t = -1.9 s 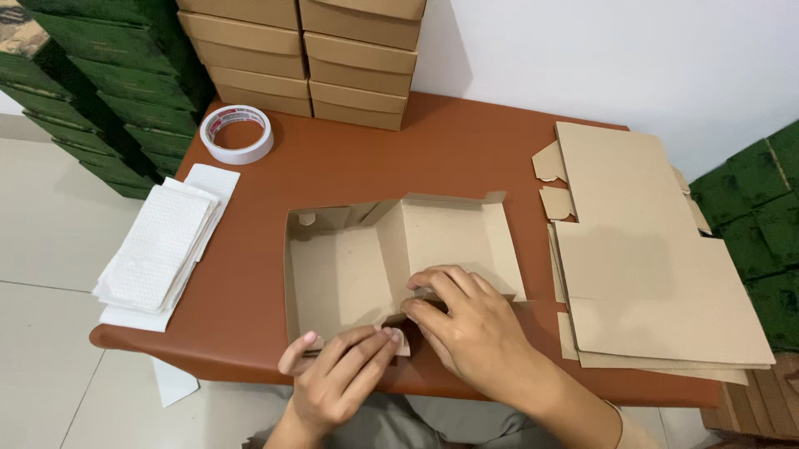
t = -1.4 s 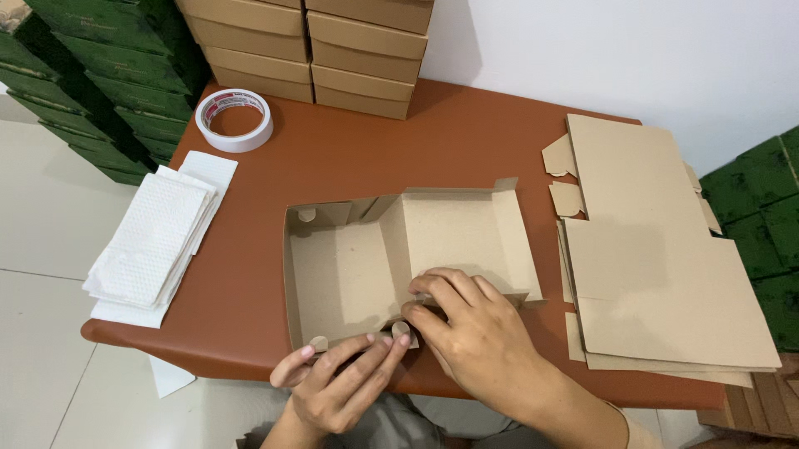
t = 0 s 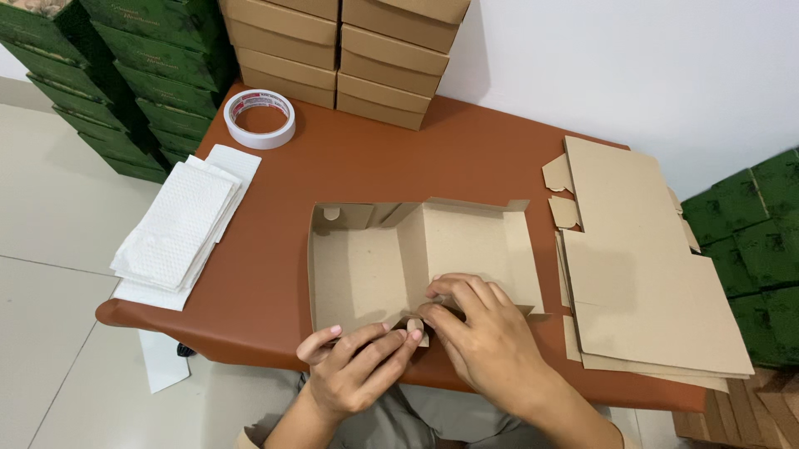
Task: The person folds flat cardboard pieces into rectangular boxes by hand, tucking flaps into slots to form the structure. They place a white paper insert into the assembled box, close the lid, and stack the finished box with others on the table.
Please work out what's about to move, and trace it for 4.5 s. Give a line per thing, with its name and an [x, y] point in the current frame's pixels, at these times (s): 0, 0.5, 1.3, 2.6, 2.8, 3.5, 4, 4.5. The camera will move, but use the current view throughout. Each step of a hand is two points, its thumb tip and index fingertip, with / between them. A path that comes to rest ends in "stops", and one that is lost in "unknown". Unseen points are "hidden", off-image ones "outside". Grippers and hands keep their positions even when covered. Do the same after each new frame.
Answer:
brown cardboard box with hinged lid: [415, 266] [422, 260] [419, 248] [473, 280] [472, 280] [488, 273] [503, 291] [522, 286]
left hand: [416, 330]/[413, 340] [414, 324]/[409, 339] [391, 325]/[417, 324] [416, 314]/[426, 301] [416, 305]/[417, 310] [484, 330]/[479, 328] [486, 340]/[480, 348] [510, 331]/[491, 346]
right hand: [435, 317]/[426, 312] [421, 311]/[431, 323] [406, 303]/[421, 308] [533, 265]/[515, 270] [549, 256]/[526, 242] [512, 345]/[504, 345] [536, 362]/[523, 352] [559, 371]/[548, 386]

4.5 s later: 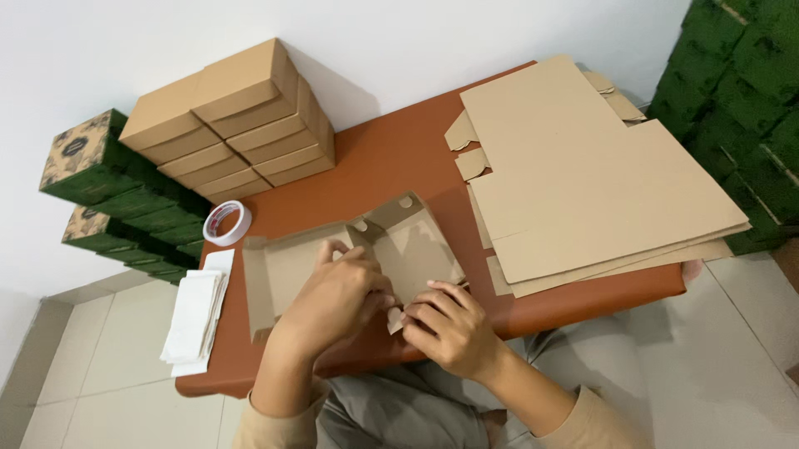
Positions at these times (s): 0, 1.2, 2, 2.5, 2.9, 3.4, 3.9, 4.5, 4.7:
brown cardboard box with hinged lid: [365, 256] [357, 258] [367, 253] [362, 246] [364, 230] [333, 240] [325, 229] [346, 231] [347, 233]
left hand: [386, 293]/[379, 312] [392, 308]/[385, 303] [372, 312]/[368, 265] [367, 294]/[365, 280] [330, 300]/[293, 273] [309, 324]/[304, 312] [289, 310]/[293, 319] [325, 312]/[326, 320] [328, 312]/[329, 318]
right hand: [406, 310]/[412, 326] [398, 305]/[402, 316] [382, 297]/[386, 298] [377, 278]/[381, 282] [419, 254]/[409, 252] [399, 260]/[379, 230] [330, 300]/[319, 302] [326, 319]/[332, 321] [325, 318]/[330, 320]

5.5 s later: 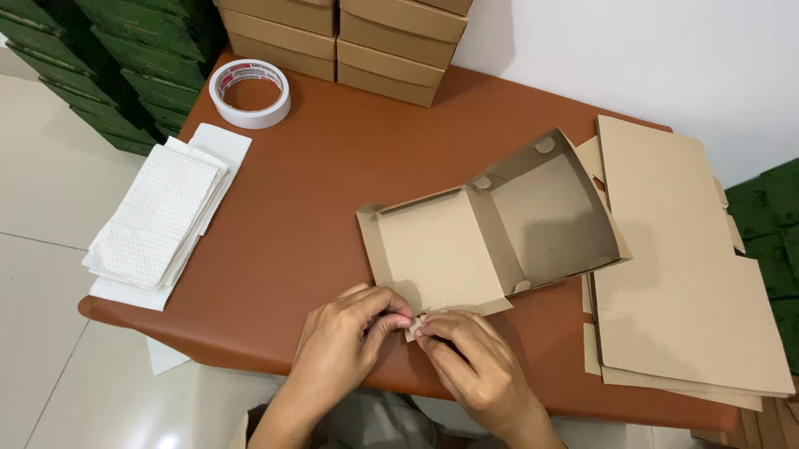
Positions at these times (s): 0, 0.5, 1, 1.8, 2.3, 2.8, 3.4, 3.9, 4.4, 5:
brown cardboard box with hinged lid: [489, 237] [493, 238] [484, 235] [472, 244] [468, 244] [470, 248] [469, 248] [466, 248] [474, 237] [488, 255]
left hand: [407, 314]/[403, 322] [411, 317]/[403, 326] [402, 327]/[397, 326] [388, 316]/[384, 325] [389, 318]/[389, 326] [390, 319]/[389, 326] [389, 324]/[403, 326] [391, 337]/[396, 328] [383, 328]/[388, 331] [402, 343]/[386, 340]
right hand: [424, 338]/[422, 338] [418, 331]/[421, 333] [422, 326]/[418, 322] [413, 333]/[408, 326] [403, 341]/[407, 340] [404, 343]/[409, 346] [402, 340]/[409, 348] [415, 337]/[410, 338] [422, 311]/[414, 331] [427, 326]/[431, 331]

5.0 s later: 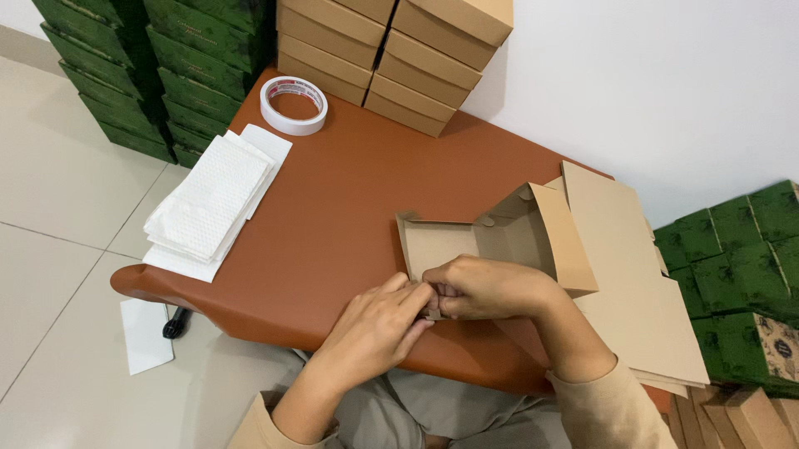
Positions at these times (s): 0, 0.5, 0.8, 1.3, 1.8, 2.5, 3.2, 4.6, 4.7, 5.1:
brown cardboard box with hinged lid: [499, 247] [513, 254] [516, 253] [494, 247] [494, 250] [493, 241] [458, 227] [458, 234] [463, 232] [472, 240]
left hand: [425, 319]/[415, 314] [425, 318]/[419, 305] [408, 307]/[418, 317] [426, 314]/[421, 311] [427, 313]/[423, 304] [555, 343]/[541, 339] [486, 302]/[480, 304] [514, 320]/[506, 329] [520, 324]/[508, 333] [518, 324]/[509, 337]
right hand: [445, 306]/[448, 311] [442, 300]/[444, 307] [444, 298]/[449, 308] [442, 321]/[441, 324] [509, 337]/[492, 329] [522, 345]/[523, 338] [522, 316]/[520, 321] [532, 308]/[525, 306] [536, 305]/[530, 307] [547, 309]/[532, 312]

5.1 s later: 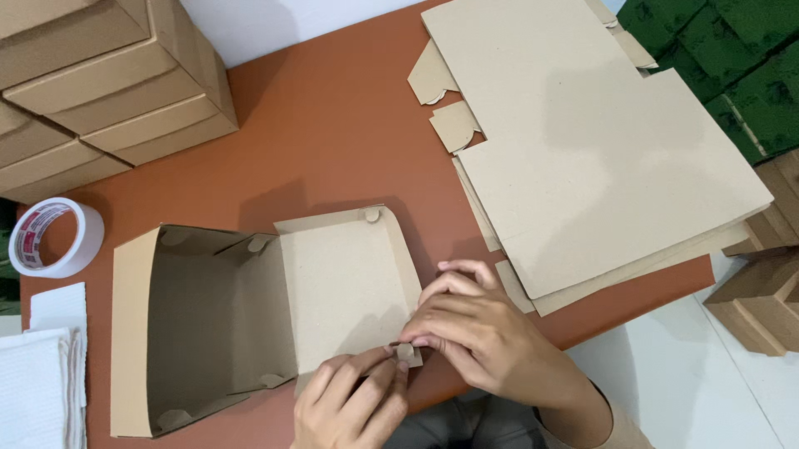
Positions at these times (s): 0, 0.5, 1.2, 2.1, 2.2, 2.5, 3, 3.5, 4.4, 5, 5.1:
brown cardboard box with hinged lid: [262, 318] [264, 320] [267, 306] [288, 283] [290, 284] [298, 282] [302, 273] [288, 277] [327, 237] [349, 231] [349, 234]
white folded paper napkin: [30, 397] [30, 397] [30, 397] [30, 397] [30, 397] [30, 397] [30, 397] [30, 397] [30, 397] [30, 397] [61, 397]
left hand: [403, 359]/[398, 384] [405, 364]/[399, 386] [397, 371]/[394, 372] [391, 360]/[390, 369] [398, 360]/[390, 367] [379, 360]/[381, 373] [315, 426]/[302, 391] [296, 414]/[268, 424] [212, 417]/[221, 400] [53, 380]/[25, 346] [64, 380]/[31, 343]
right hand: [416, 333]/[402, 344] [419, 334]/[407, 348] [409, 341]/[418, 351] [420, 327]/[417, 323] [409, 325]/[409, 326] [405, 369]/[405, 359] [437, 317]/[426, 319] [420, 224]/[401, 210] [374, 166]/[370, 81] [388, 157]/[382, 97] [387, 157]/[380, 99]

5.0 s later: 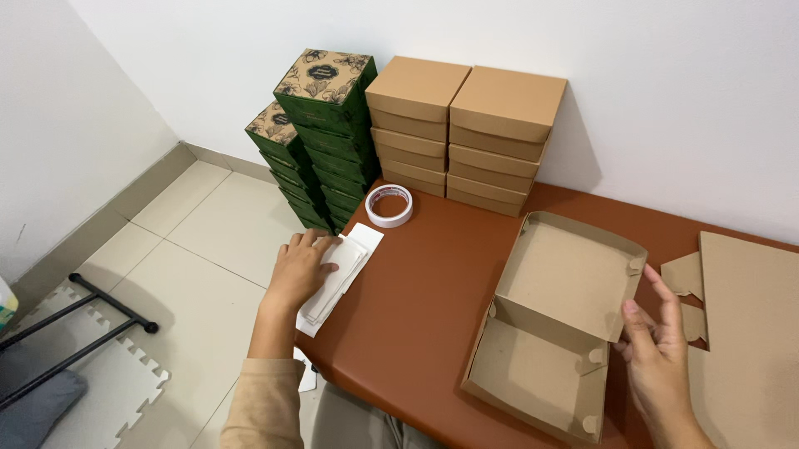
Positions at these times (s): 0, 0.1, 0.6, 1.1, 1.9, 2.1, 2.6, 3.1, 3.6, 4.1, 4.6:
brown cardboard box with hinged lid: [556, 324] [554, 325] [554, 326] [554, 326] [548, 322] [548, 318] [544, 316] [543, 315] [536, 318] [529, 356] [528, 358]
white folded paper napkin: [331, 277] [331, 276] [327, 275] [438, 314] [514, 356] [517, 365] [510, 358] [525, 360] [525, 360] hidden hidden
left hand: [333, 266]/[338, 241] [335, 269]/[340, 241] [335, 250]/[324, 254] [410, 289]/[405, 286] [478, 337]/[478, 311] [473, 333]/[472, 306] [471, 335]/[473, 310] [470, 318]/[464, 284] [480, 284]/[486, 273] [467, 313]/[487, 305] [453, 378]/[473, 354]
right hand: [627, 305]/[647, 269] [626, 304]/[643, 268] [626, 307]/[647, 270] [690, 333]/[715, 297] [555, 358]/[532, 327] [559, 368]/[534, 334] [549, 366]/[531, 331] [579, 347]/[584, 331] [604, 331]/[604, 306] [605, 363]/[591, 344] [577, 438]/[574, 396]

